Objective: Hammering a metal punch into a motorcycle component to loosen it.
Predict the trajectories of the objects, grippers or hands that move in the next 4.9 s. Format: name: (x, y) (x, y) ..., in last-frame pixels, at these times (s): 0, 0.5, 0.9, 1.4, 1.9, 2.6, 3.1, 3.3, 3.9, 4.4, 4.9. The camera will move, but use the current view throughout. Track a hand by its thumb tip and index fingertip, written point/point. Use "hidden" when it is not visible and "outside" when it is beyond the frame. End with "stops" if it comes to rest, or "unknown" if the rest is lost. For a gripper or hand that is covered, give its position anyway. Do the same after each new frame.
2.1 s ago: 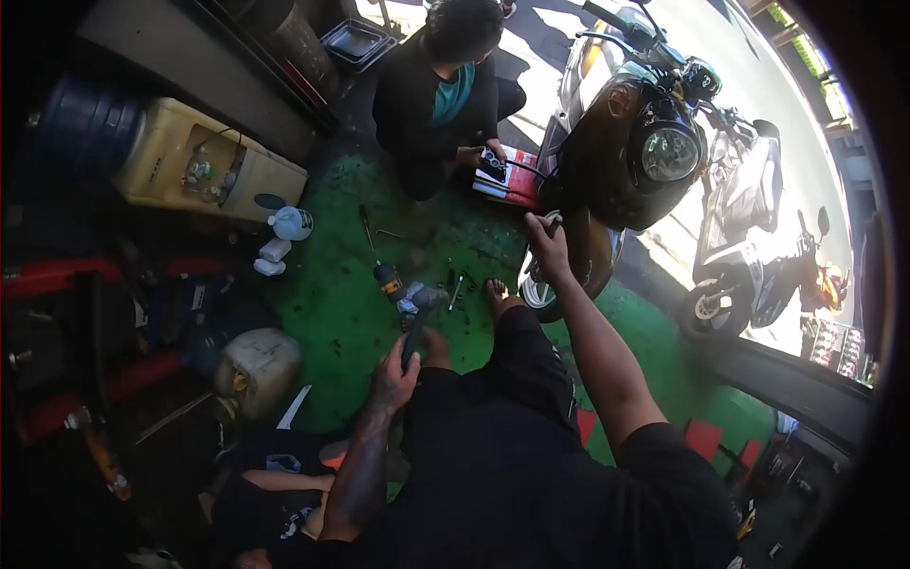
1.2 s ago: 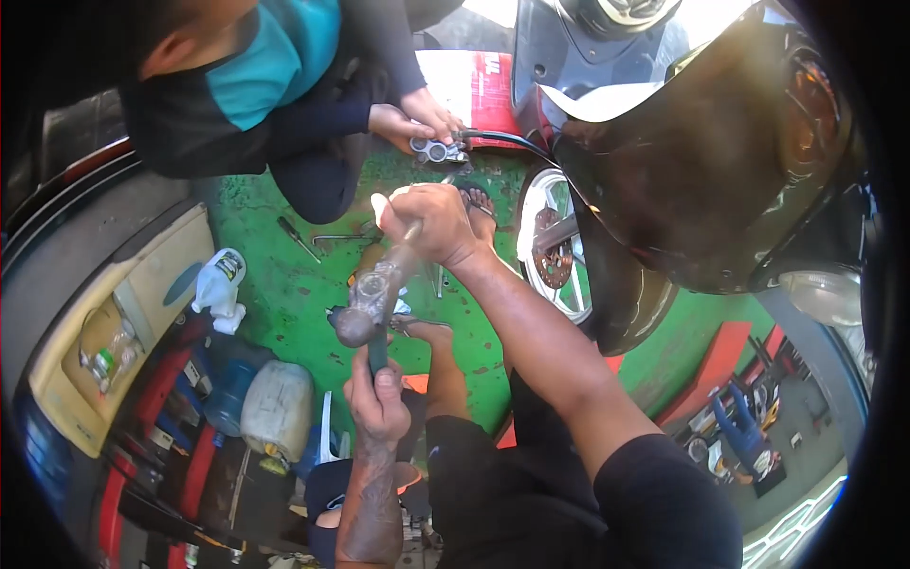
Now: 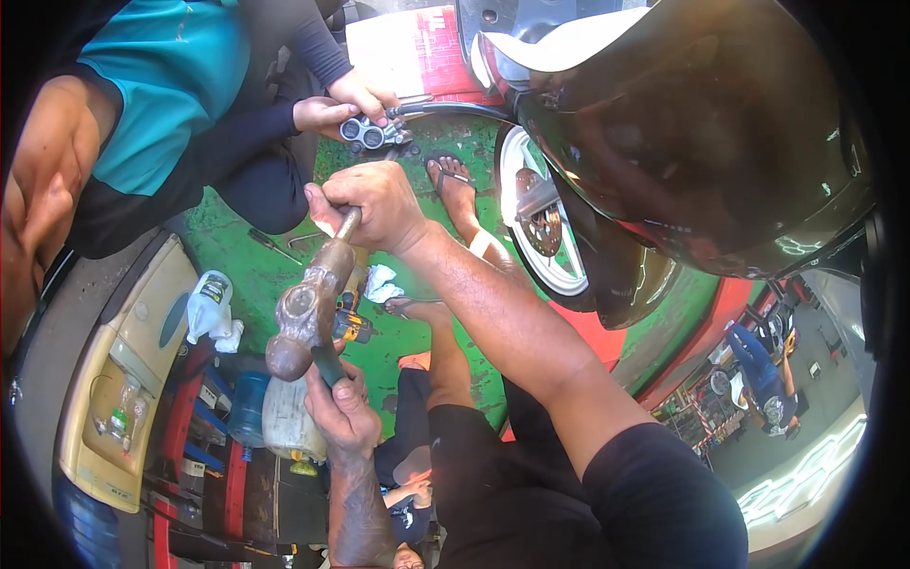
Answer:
ball-peen hammer with green handle: (316, 334) (307, 349) (312, 345) (295, 409) (304, 327) (298, 427) (321, 374) (315, 355) (292, 512) (289, 416) (316, 368)
long metal punch rod: (363, 208) (363, 205) (372, 207) (347, 233) (340, 209) (365, 236) (357, 217) (363, 204) (363, 202) (377, 249) (346, 221)
left hand: (339, 381)/(332, 341) (333, 397)/(317, 355) (342, 378)/(336, 364) (328, 430)/(322, 397) (330, 371)/(328, 351) (327, 434)/(337, 415) (341, 413)/(340, 385) (337, 396)/(336, 370) (273, 507)/(268, 470) (316, 433)/(322, 415) (337, 397)/(337, 376)
right hand: (310, 197)/(339, 210) (316, 195)/(344, 206) (331, 194)/(360, 206) (298, 240)/(330, 245) (294, 203)/(327, 215) (321, 262)/(351, 262) (304, 212)/(334, 225) (309, 196)/(338, 209) (313, 198)/(341, 209) (334, 264)/(359, 269) (301, 219)/(328, 227)

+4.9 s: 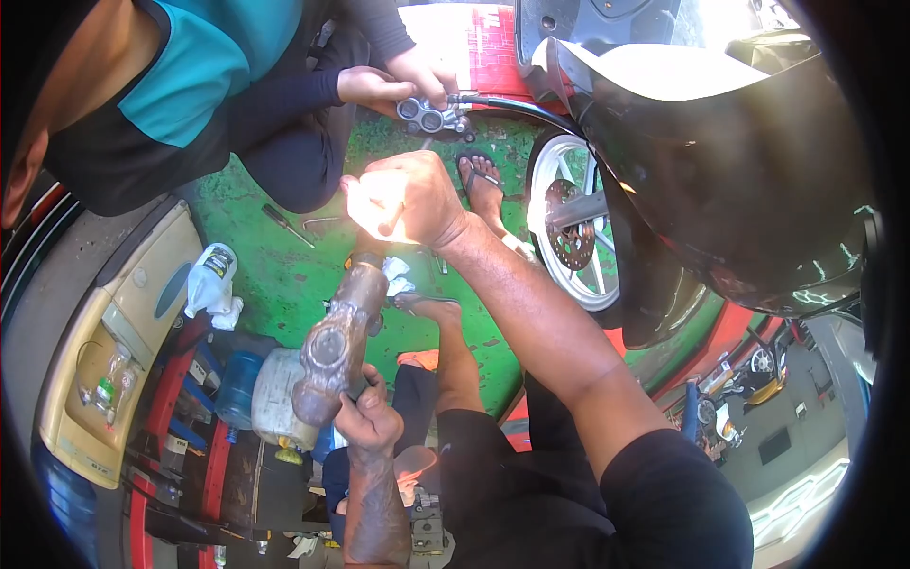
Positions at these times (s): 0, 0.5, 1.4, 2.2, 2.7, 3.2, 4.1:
ball-peen hammer with green handle: (343, 358) (277, 520) (375, 343) hidden hidden hidden hidden
long metal punch rod: (400, 202) (398, 195) (458, 285) (444, 283) (431, 293) hidden hidden
left hand: (369, 393)/(361, 368) (245, 475)/(262, 446) (399, 396)/(380, 362) (378, 408)/(366, 382) (390, 394)/(384, 374) (397, 395)/(383, 375) (413, 395)/(402, 378)
right hand: (349, 193)/(378, 206) (347, 184)/(376, 201) (428, 244)/(439, 251) (428, 323)/(433, 317) (423, 321)/(426, 317) (439, 301)/(438, 274) (459, 285)/(455, 260)

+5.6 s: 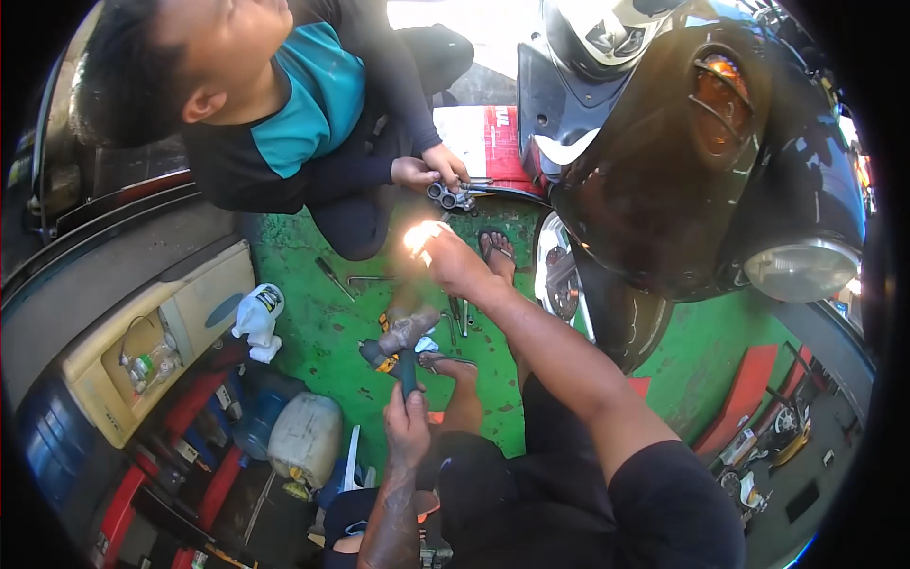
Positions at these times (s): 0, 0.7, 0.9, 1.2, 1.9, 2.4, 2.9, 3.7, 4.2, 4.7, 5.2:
ball-peen hammer with green handle: (405, 356) (407, 352) (411, 373) (408, 406) hidden hidden hidden (391, 430) (381, 400) (327, 412) (348, 404)
long metal punch rod: (434, 249) (451, 283) (454, 335) hidden hidden hidden (639, 402) (632, 367) (601, 305) hidden hidden
left hand: (415, 393)/(422, 392) (420, 386)/(424, 378) (427, 404)/(430, 406) (424, 427)/(432, 430) (378, 411)/(376, 404) (369, 417)/(361, 400) (398, 448)/(390, 445) (406, 458)/(397, 457) (391, 428)/(380, 420) (340, 429)/(334, 431) (359, 430)/(350, 430)
right hand: (425, 257)/(411, 246) (447, 282)/(431, 270) (459, 333)/(442, 317) (460, 382)/(448, 365) (568, 384)/(573, 368) (578, 357)/(582, 350) (612, 379)/(612, 384) (607, 352)/(616, 370) (590, 306)/(590, 316) (560, 362)/(577, 353) (474, 330)/(485, 326)

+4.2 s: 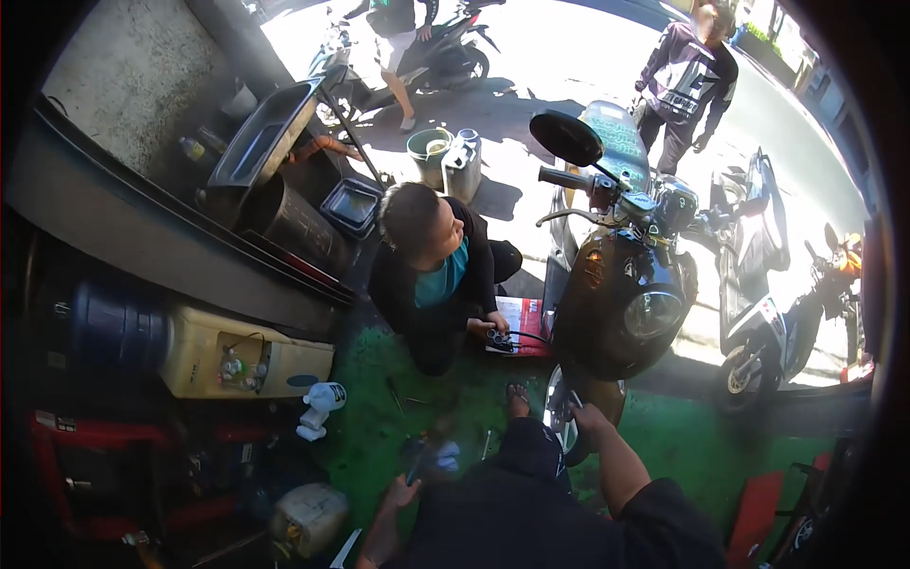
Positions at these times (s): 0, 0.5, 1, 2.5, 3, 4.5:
ball-peen hammer with green handle: (419, 461) (363, 473) (386, 469) (429, 408) (457, 385) (420, 401)
long metal punch rod: (579, 407) hidden hidden (482, 353) (489, 354) (475, 354)
left hand: (421, 480)/(411, 480) (370, 487)/(360, 492) (389, 488)/(377, 492) (426, 423)/(426, 428) (452, 394)/(447, 397) (425, 410)/(419, 409)
right hand: (570, 405)/(573, 417) (551, 447)/(564, 448) (498, 407)/(504, 412) (465, 342)/(472, 354) (473, 346)/(479, 356) (459, 345)/(465, 355)

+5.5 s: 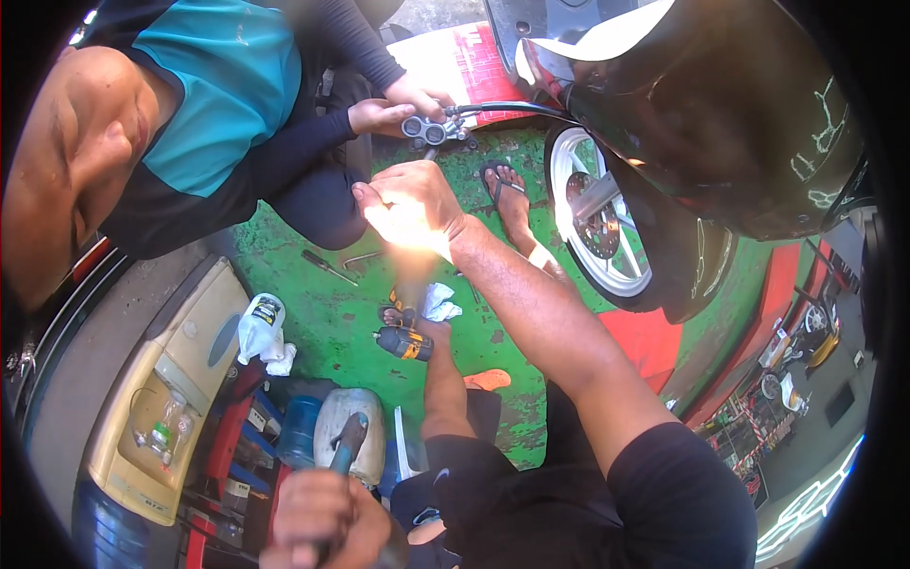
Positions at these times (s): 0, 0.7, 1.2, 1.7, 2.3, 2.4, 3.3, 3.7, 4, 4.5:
ball-peen hammer with green handle: (327, 505) (366, 389) (367, 305) (330, 489) (345, 395) (348, 384) (405, 388) (393, 378) (408, 369) (353, 372)
long metal punch rod: (400, 206) (411, 222) (413, 196) (416, 184) (431, 230) (425, 213) (477, 300) (481, 286) (473, 283) (430, 200)
left hand: (324, 528)/(321, 499) (385, 411)/(370, 389) (387, 352)/(381, 345) outside/(318, 510) (372, 415)/(368, 395) (373, 408)/(368, 390) (414, 417)/(404, 406) (404, 411)/(402, 403) (415, 407)/(414, 399) (389, 406)/(380, 384)
right hand: (356, 190)/(380, 211) (358, 234)/(390, 242) (368, 186)/(395, 202) (375, 172)/(394, 192) (379, 234)/(411, 248) (369, 212)/(402, 228) (444, 293)/(457, 314) (459, 310)/(452, 299) (449, 286)/(466, 303) (367, 191)/(399, 208)

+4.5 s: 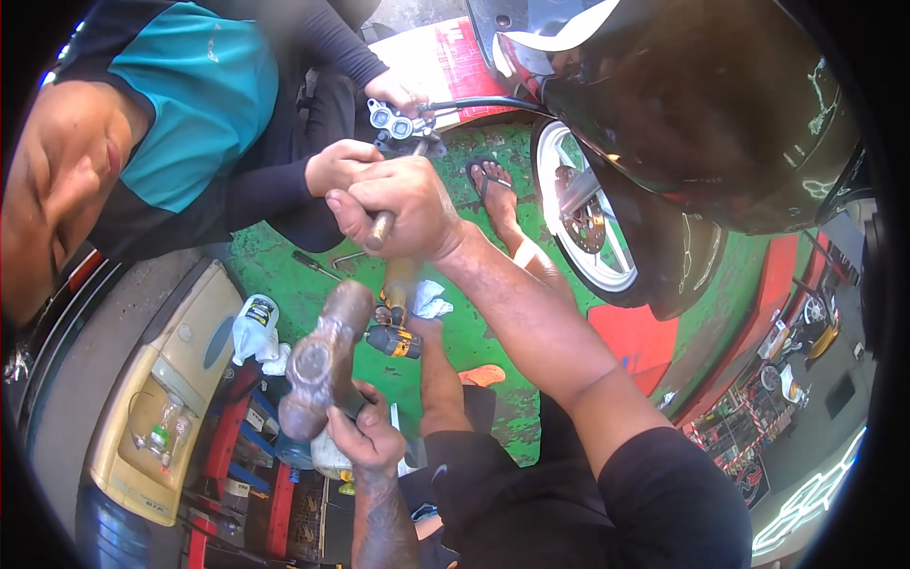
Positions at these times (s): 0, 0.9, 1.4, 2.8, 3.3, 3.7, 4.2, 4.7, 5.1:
ball-peen hammer with green handle: (330, 373) (349, 268) (353, 291) (283, 467) (303, 392) (335, 326) (297, 322) (294, 408) (286, 380)
long metal punch rod: (395, 203) (402, 181) (394, 185) (359, 196) (385, 235) (399, 192) (409, 173) (425, 196) (364, 208)
left hand: (363, 407)/(358, 384) (360, 331)/(358, 328) (336, 435)/(335, 414) (253, 560)/(254, 496) (338, 413)/(338, 393) (360, 366)/(351, 354) (330, 364)/(333, 350) (342, 428)/(345, 395) (326, 409)/(333, 394)
right hand: (332, 197)/(366, 212) (358, 164)/(380, 186) (351, 177)/(382, 192) (312, 186)/(337, 204) (333, 247)/(362, 261) (349, 178)/(381, 199) (368, 154)/(393, 174) (384, 183)/(414, 200) (308, 195)/(351, 214)

